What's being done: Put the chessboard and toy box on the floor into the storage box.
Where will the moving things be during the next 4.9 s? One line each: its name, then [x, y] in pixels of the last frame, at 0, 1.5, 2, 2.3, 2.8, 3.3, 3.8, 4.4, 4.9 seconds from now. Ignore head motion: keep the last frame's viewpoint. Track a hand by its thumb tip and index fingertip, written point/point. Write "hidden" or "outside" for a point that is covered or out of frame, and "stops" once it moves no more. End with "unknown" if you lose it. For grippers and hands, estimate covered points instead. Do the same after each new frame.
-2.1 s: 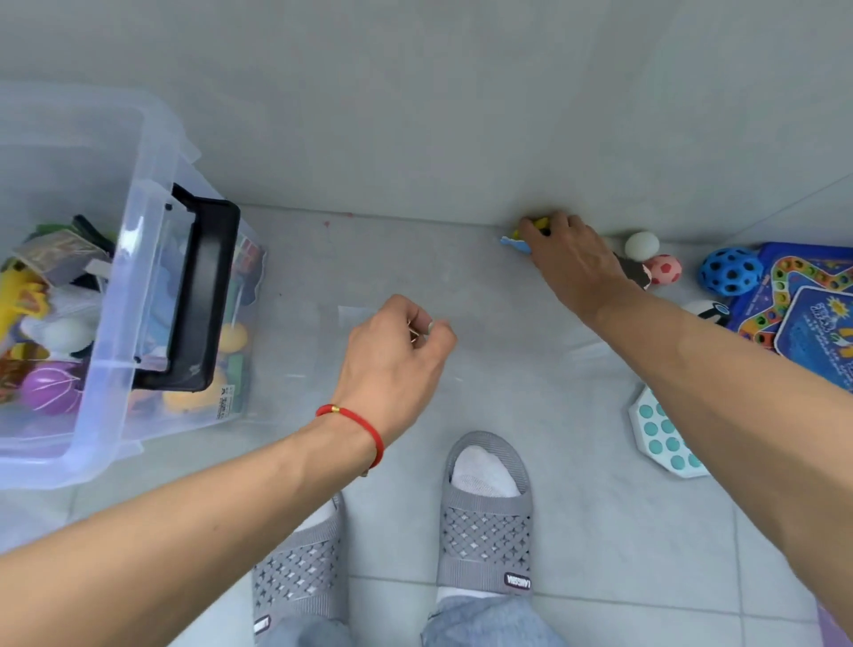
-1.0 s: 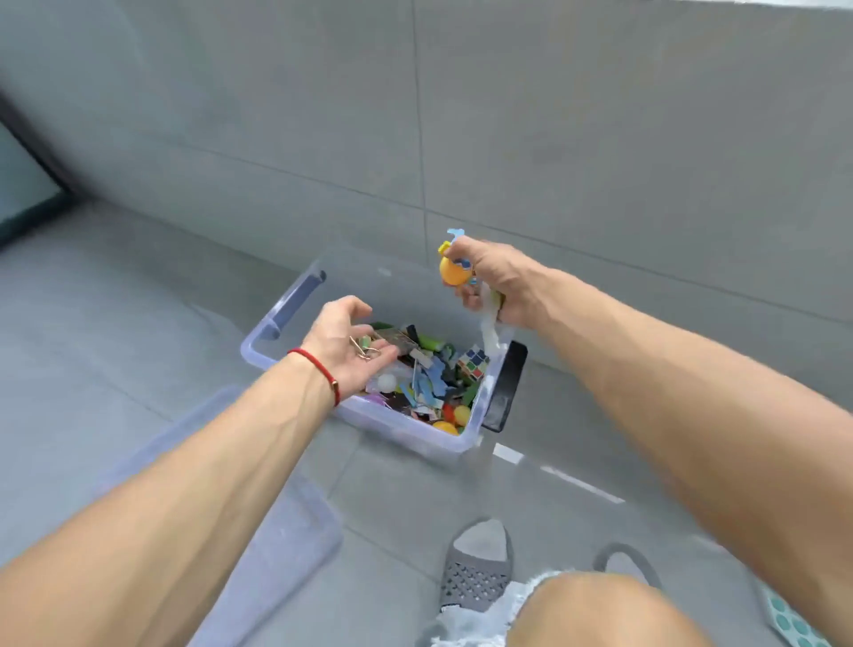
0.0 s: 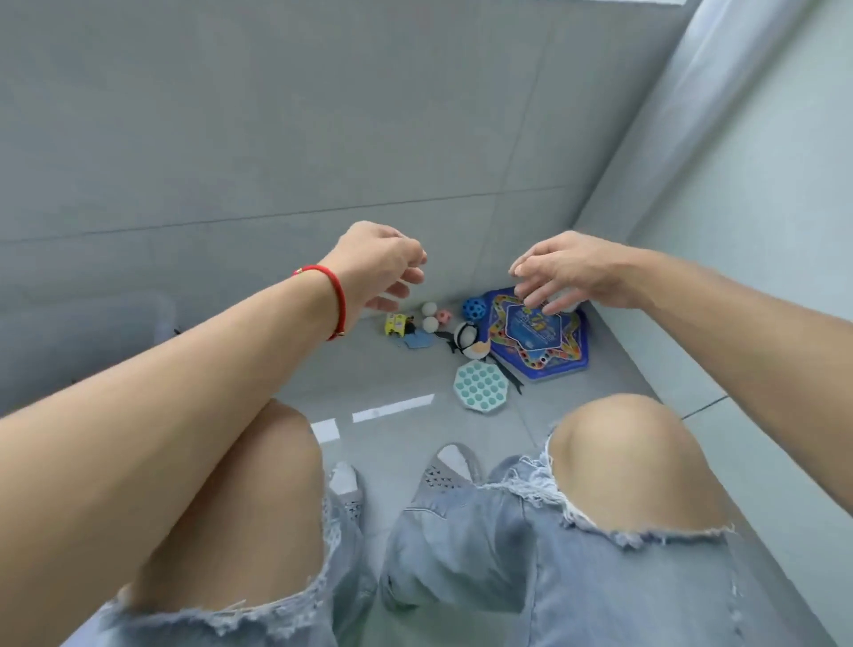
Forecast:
white and teal pop-it toy: [480, 386] [442, 383] [372, 382] [396, 392] [387, 388] [51, 375] [93, 423] [117, 413] [117, 413]
small yellow stick: hidden [501, 382] [495, 382] [488, 387] [457, 373] [122, 295] hidden hidden hidden
left hand: [414, 255]/[423, 263] [434, 374]/[431, 376] [372, 367]/[367, 371] [393, 374]/[390, 379] [377, 373]/[376, 380] outside/[2, 381] [23, 427]/[30, 424] [377, 344]/[379, 338] [383, 347]/[399, 314]
right hand: [517, 270]/[513, 278] [525, 403]/[522, 387] [489, 402]/[506, 387] [499, 395]/[502, 392] [461, 385]/[451, 388] [154, 304]/[156, 318] [194, 295]/[200, 303] [470, 323]/[477, 322] [482, 363]/[456, 327]

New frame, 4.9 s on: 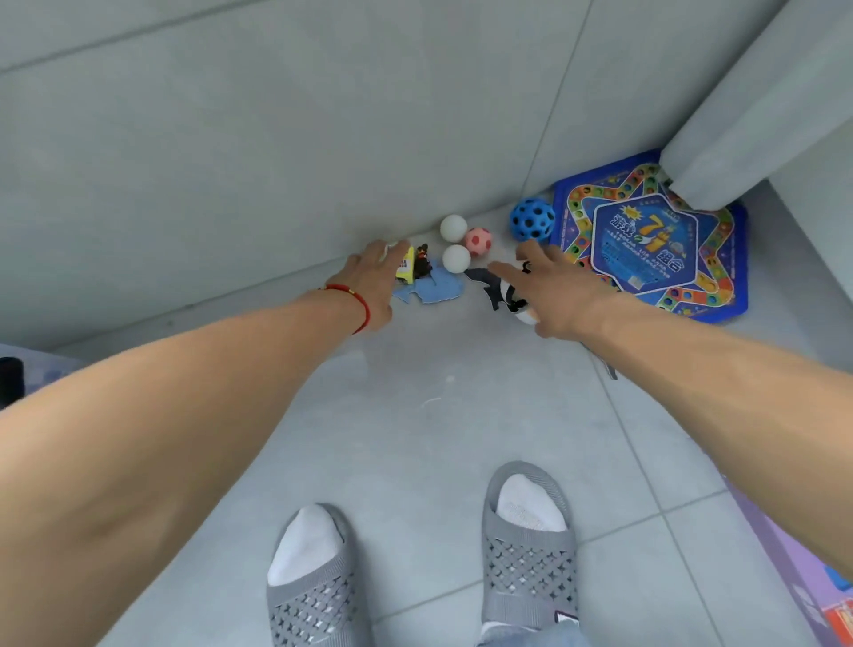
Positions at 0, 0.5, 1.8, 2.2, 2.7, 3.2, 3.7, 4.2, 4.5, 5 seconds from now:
yellow number cube: [404, 264] [382, 319] outside outside hidden hidden hidden hidden hidden hidden
white capsule ball with black band: [522, 302] [528, 302] outside stops
flat blue puzzle piece: [437, 285] [437, 285] [437, 285] [437, 285] [437, 285] [442, 299] [432, 317] [382, 321] [374, 276] [421, 238]
slim blue puzzle piece: hidden hidden hidden hidden hidden hidden [443, 289] [423, 310] [414, 321] [476, 224]
small dark figurine: [421, 261] [421, 261] [421, 261] [421, 261] [421, 261] [425, 283] [419, 306] [363, 326] hidden hidden
long flat gray piece: [585, 348] [585, 348] [585, 348] [585, 348] [545, 306] [537, 286] [486, 285] [430, 294] [422, 295] [480, 219]
short flat gray piece: [486, 284] [486, 284] [486, 284] [486, 284] [486, 284] [486, 284] [496, 300] hidden hidden hidden
left hand: [378, 308]/[399, 245] [382, 322]/[355, 277] outside [273, 354]/[285, 331] [435, 310]/[421, 250] [430, 319]/[425, 283] [420, 338]/[414, 304] [376, 336]/[371, 310] [372, 294]/[391, 276] [413, 264]/[410, 237]
right hand: [547, 326]/[499, 262] [507, 344]/[509, 280] outside [468, 267]/[472, 273] [568, 345]/[577, 322] [539, 309]/[537, 292] [491, 303]/[505, 291] [432, 310]/[436, 281] [426, 320]/[444, 290] [495, 246]/[485, 206]

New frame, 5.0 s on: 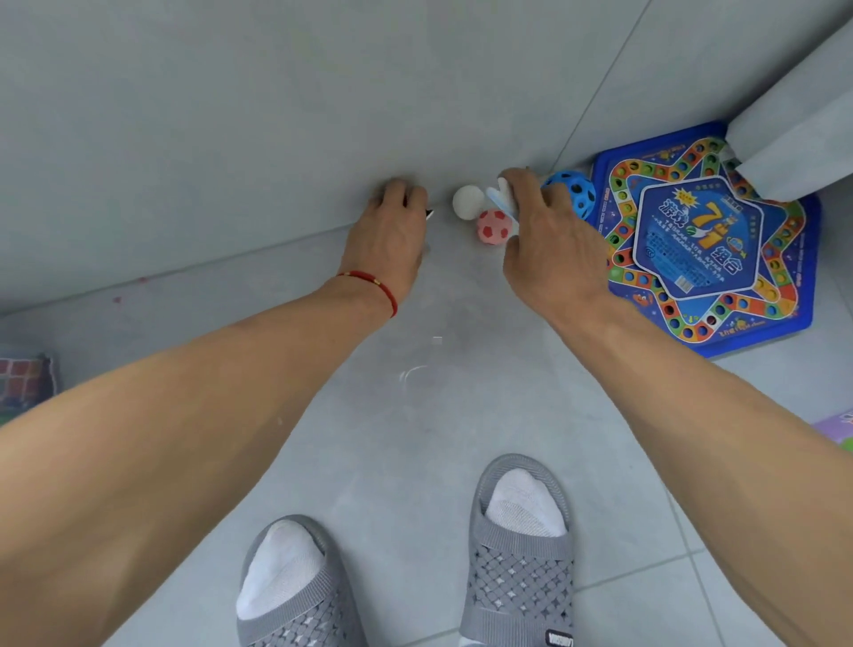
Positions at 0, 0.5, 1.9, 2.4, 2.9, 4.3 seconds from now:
purple toy box: [837, 430] [837, 430] hidden hidden hidden outside
small pink soccer ball: [493, 227] [567, 223] hidden hidden hidden hidden
slim blue puzzle piece: [498, 200] [578, 192] hidden hidden hidden hidden
long flat gray piece: [507, 195] [586, 186] hidden hidden hidden hidden
left hand: [416, 245]/[415, 211] [460, 247]/[486, 201] unknown
right hand: [520, 229]/[512, 179] [550, 233]/[589, 187] unknown

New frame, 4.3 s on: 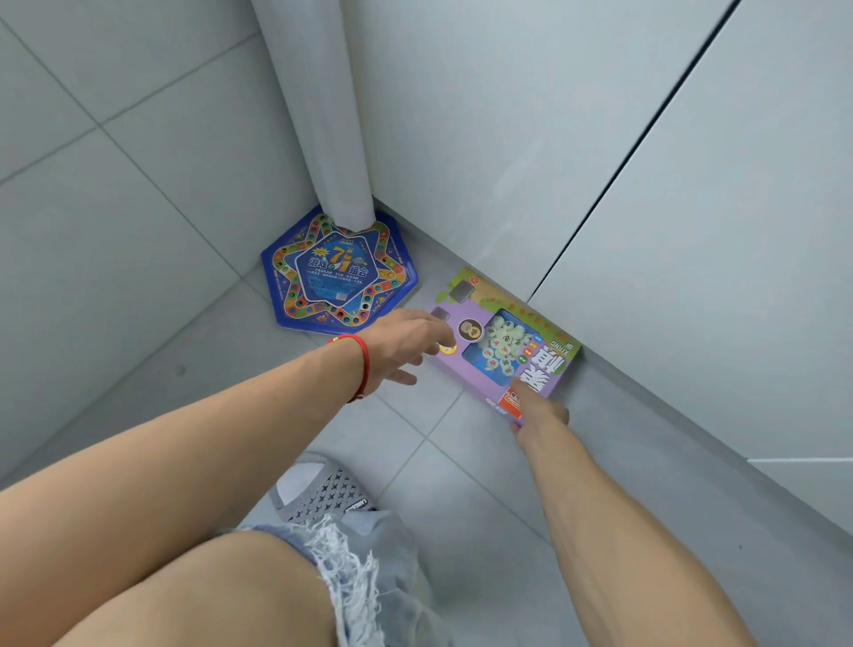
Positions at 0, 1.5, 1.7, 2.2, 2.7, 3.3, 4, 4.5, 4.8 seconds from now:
blue hexagonal chessboard: [337, 267] [337, 267] [337, 267] [337, 267] [337, 267] [344, 268] [266, 297] outside outside
purple toy box: [504, 345] hidden outside outside stops

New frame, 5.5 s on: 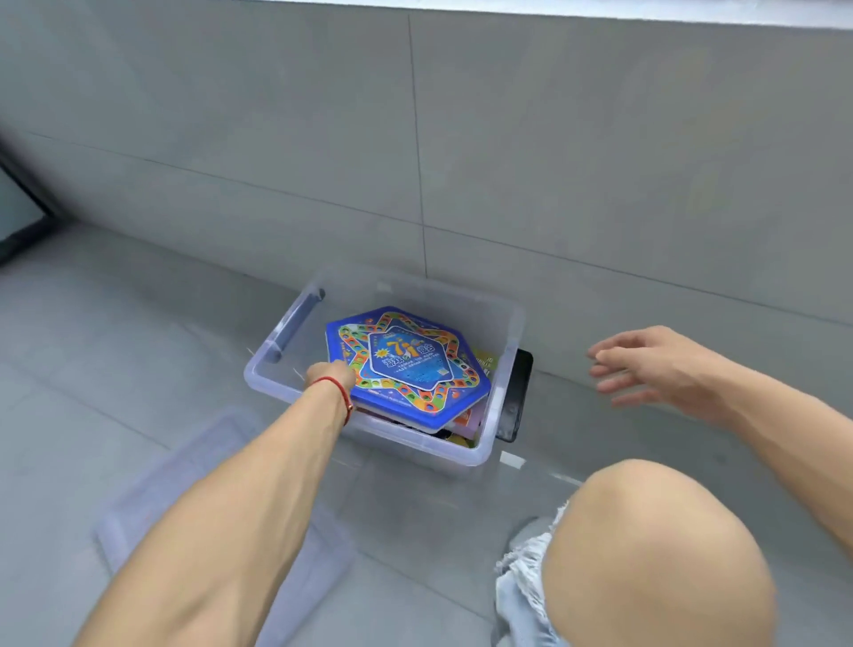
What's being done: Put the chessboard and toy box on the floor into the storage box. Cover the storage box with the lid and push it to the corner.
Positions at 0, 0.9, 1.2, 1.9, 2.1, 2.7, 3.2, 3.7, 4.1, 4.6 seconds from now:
clear plastic storage box: [386, 363] [386, 363] [386, 363] [386, 363] [386, 363] [386, 363] [386, 363] [386, 363] [407, 362] [393, 361]
clear lid with black handle: [220, 534] [220, 534] [188, 564] [182, 567] [133, 590] [51, 469] [388, 365] [400, 357] [402, 343] [393, 341]
left hand: [346, 372]/[342, 366] [216, 567]/[196, 552] outside outside outside [161, 550]/[158, 512] [380, 426]/[361, 421] [325, 348]/[307, 320] [309, 317]/[309, 307] [311, 317]/[274, 341]
right hand: [600, 358]/[592, 363] [336, 382]/[346, 385] [238, 550]/[241, 542] [265, 584]/[262, 569] [243, 571]/[235, 559] [268, 422]/[310, 422] [488, 385]/[499, 378] [494, 377]/[520, 359] [496, 366]/[515, 338] [499, 369]/[526, 339]

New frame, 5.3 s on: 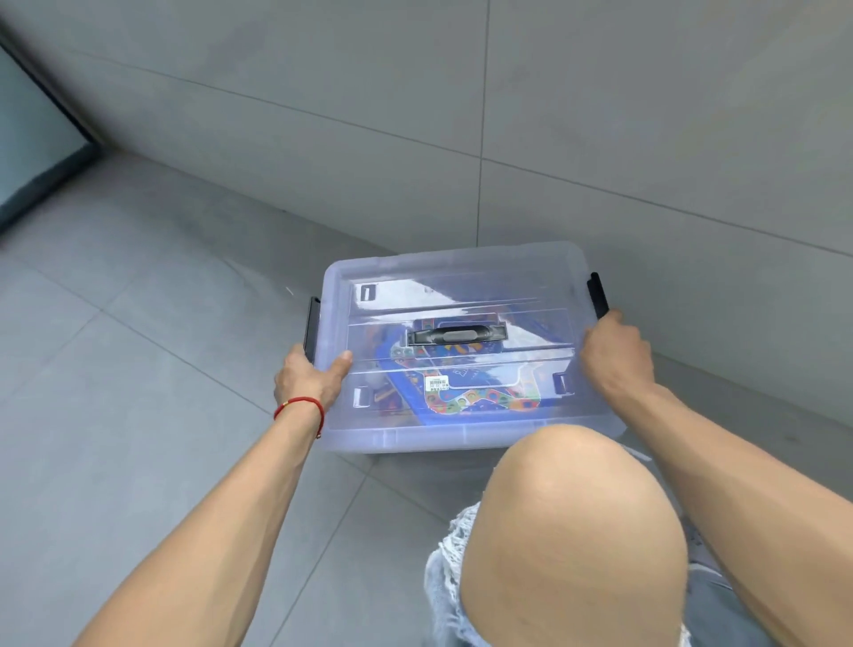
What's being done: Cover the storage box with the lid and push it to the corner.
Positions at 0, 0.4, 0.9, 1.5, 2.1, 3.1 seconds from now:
clear plastic storage box: [460, 363] [462, 358] [587, 374] outside outside outside
clear lid with black handle: [460, 340] [463, 337] [595, 303] outside outside outside
left hand: [353, 351]/[316, 357] [345, 324]/[337, 337] [406, 204]/[426, 264] outside/[823, 272] outside outside
right hand: [604, 343]/[612, 336] [587, 333]/[600, 340] [844, 294]/[815, 310] unknown

